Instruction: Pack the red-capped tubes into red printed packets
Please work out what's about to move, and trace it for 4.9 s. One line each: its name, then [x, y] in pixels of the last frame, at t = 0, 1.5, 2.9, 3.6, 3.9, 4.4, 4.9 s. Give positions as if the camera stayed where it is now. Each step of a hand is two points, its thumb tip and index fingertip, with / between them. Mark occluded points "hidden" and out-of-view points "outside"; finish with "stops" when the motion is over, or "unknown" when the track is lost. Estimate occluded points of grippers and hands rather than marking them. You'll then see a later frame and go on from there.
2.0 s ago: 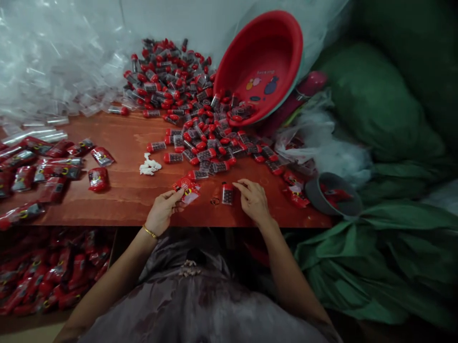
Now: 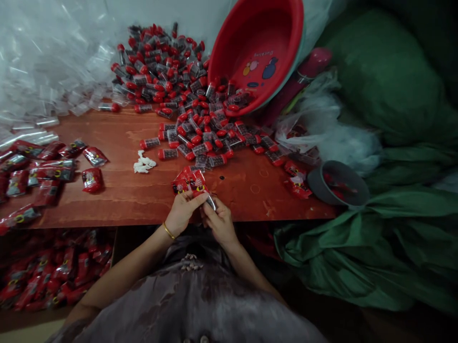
red printed packet: [198, 185] [202, 188] [98, 172] stops
red printed packet: hidden hidden [186, 185] [189, 177] [192, 176] [194, 177] [191, 179]
left hand: [209, 196]/[207, 196] [216, 193]/[213, 194] [184, 193]/[185, 183] [188, 176]/[178, 161] [187, 174]/[187, 164] [197, 180]/[196, 176] [194, 174]/[190, 182]
right hand: [205, 203]/[203, 206] [204, 209]/[209, 204] [212, 184]/[215, 173] [195, 174]/[198, 189] [205, 171]/[204, 182] [202, 180]/[199, 189] [219, 184]/[222, 175]

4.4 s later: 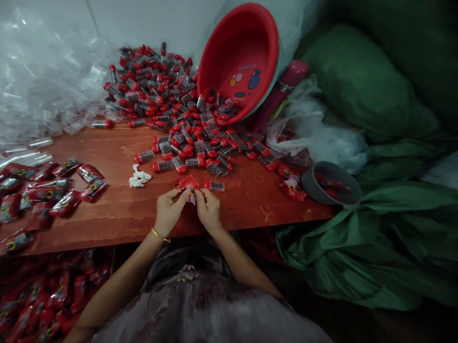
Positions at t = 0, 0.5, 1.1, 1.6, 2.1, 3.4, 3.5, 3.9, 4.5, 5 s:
red-capped tube: [215, 186] [213, 188] [212, 209] [206, 208] [205, 205] hidden hidden hidden hidden hidden
red printed packet: [189, 189] [186, 191] [188, 195] [187, 195] [190, 194] [97, 193] [100, 199] stops
red-capped tube: hidden hidden [214, 171] [214, 171] [214, 171] [212, 168] [211, 177] [213, 192] [218, 196] [218, 196]
left hand: [192, 192]/[191, 188] [189, 187]/[185, 193] [190, 191]/[188, 196] [194, 195]/[192, 194] [202, 200]/[196, 197] [95, 185]/[117, 182] [130, 183]/[139, 180] [185, 192]/[187, 187] [188, 196]/[188, 194] [191, 195]/[186, 200]
right hand: [197, 191]/[195, 200] [215, 193]/[217, 183] [215, 217]/[216, 203] [208, 216]/[211, 202] [207, 210]/[208, 199] [206, 179]/[205, 168] [211, 187]/[207, 176] [204, 201]/[201, 194] [192, 193]/[190, 201] [199, 199]/[197, 200]

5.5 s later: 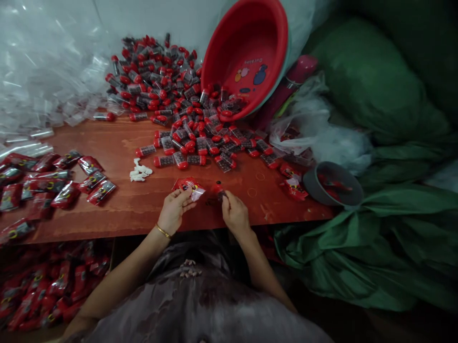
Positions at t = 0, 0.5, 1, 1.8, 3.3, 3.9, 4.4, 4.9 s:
red-capped tube: [220, 194] [211, 214] [209, 215] [207, 214] [210, 210] [209, 205] stops
red printed packet: [191, 191] [196, 194] [196, 196] [196, 196] [201, 194] [199, 189] [203, 186] [200, 188]
left hand: [195, 188]/[185, 196] [199, 196]/[198, 196] [199, 196]/[198, 196] [199, 197]/[197, 199] [212, 206]/[205, 205] [212, 204]/[211, 201] [208, 198]/[211, 201] [212, 195]/[211, 204]
right hand: [222, 198]/[219, 193] [216, 207]/[211, 218] [213, 209]/[208, 218] [213, 209]/[208, 218] [219, 203]/[211, 205] [217, 200]/[209, 202] [220, 200]/[213, 200] [218, 195]/[211, 199]

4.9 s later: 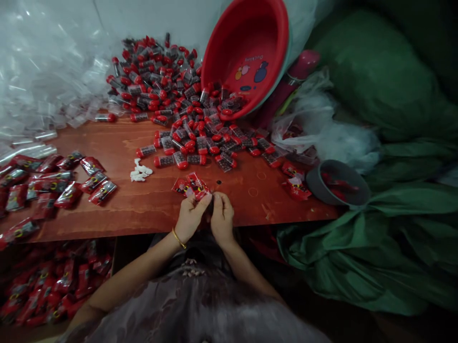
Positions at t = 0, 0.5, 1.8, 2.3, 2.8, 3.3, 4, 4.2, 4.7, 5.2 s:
red printed packet: [199, 188] [178, 175] [200, 186] [196, 186] [200, 191] [178, 192] [140, 193] [108, 192] [108, 199] [108, 199]
red-capped tube: hidden hidden [222, 163] [222, 163] [222, 163] [222, 163] [222, 163] [222, 163] [202, 168] [207, 175]
left hand: [211, 195]/[211, 204] [181, 170]/[180, 179] [200, 179]/[199, 185] [203, 183]/[202, 188] [208, 200]/[208, 205] [182, 195]/[184, 205] [138, 194]/[145, 200] [93, 194]/[107, 199] [146, 211]/[150, 206] [186, 197]/[190, 191]
right hand: [217, 195]/[211, 199] [222, 197]/[216, 202] [211, 202]/[206, 205] [212, 202]/[208, 197] [202, 207]/[205, 197] [183, 204]/[187, 205] [175, 200]/[173, 200] [182, 181]/[181, 177] [202, 177]/[198, 168] [210, 187]/[209, 177]

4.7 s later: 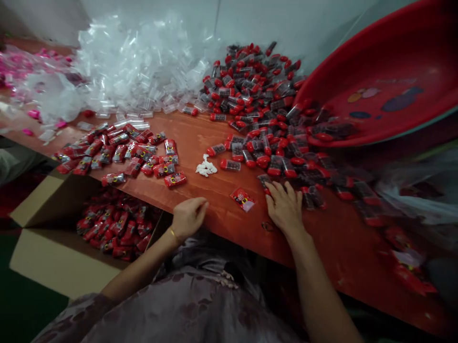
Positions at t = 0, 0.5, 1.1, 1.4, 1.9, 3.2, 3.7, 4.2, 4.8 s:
red-capped tube: [267, 184] [273, 194] [271, 194] [275, 193] [276, 192] [284, 195] [278, 192] [289, 217] [275, 235]
red printed packet: [243, 199] [243, 199] [243, 199] [243, 199] [243, 199] [254, 201] [252, 200] [251, 200] [260, 211]
left hand: [207, 203]/[209, 200] [243, 207]/[247, 202] [243, 206]/[247, 207] [232, 190]/[233, 179] [207, 165]/[206, 164] [263, 207]/[255, 205] [258, 196]/[248, 199] [255, 195]/[252, 200] [271, 212]/[263, 211]
right hand: [267, 194]/[264, 183] [274, 208]/[277, 197] [274, 208]/[273, 200] [277, 208]/[275, 200] [280, 206]/[278, 199] [265, 205]/[256, 209] [284, 199]/[269, 187] [287, 217]/[277, 211] [278, 233]/[268, 234]

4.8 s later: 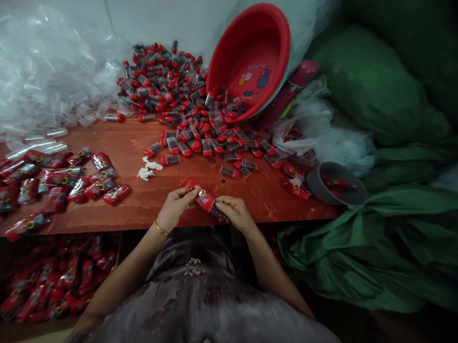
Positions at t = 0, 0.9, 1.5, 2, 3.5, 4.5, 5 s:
red-capped tube: [213, 207] [210, 198] [206, 198] [212, 198] hidden hidden hidden
red printed packet: [197, 192] [198, 184] [194, 187] [201, 182] hidden [88, 168] [88, 168]
left hand: [201, 190]/[200, 192] [207, 191]/[201, 188] [210, 189]/[207, 191] [216, 190]/[216, 192] [75, 176]/[105, 175] [191, 189]/[194, 182] [194, 187]/[191, 175]
right hand: [214, 204]/[210, 208] [215, 194]/[212, 199] [210, 200]/[208, 202] [212, 200]/[209, 204] [223, 177]/[225, 167] [195, 185]/[195, 187] [205, 176]/[202, 174]

